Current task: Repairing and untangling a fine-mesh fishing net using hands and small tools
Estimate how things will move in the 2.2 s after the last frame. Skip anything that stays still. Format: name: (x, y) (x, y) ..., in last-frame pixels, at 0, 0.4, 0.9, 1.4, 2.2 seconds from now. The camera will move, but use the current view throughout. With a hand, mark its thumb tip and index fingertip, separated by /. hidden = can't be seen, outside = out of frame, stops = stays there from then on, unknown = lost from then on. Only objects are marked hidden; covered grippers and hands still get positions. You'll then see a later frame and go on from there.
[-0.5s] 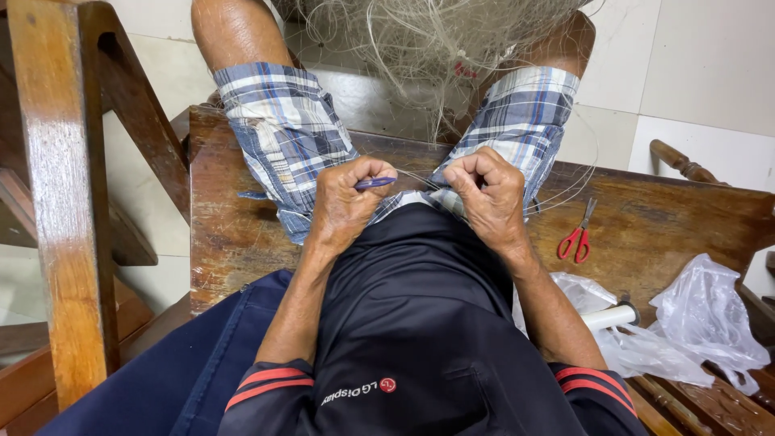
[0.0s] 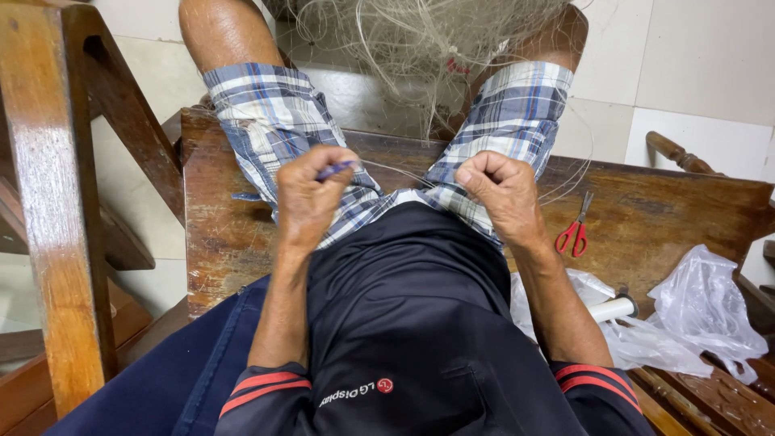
purple netting needle: (335, 170) (339, 188) (374, 214) (373, 203) (414, 207)
clear nylon net line: (406, 173) (408, 174) (416, 184) (419, 187) (419, 189)
left hand: (354, 161)/(358, 164) (357, 168)/(360, 178) (405, 197)/(402, 204) (403, 190)/(399, 197) (424, 208)/(432, 189)
right hand: (458, 170)/(463, 182) (473, 169)/(477, 162) (429, 225)/(445, 171) (440, 197)/(443, 195) (421, 202)/(430, 200)

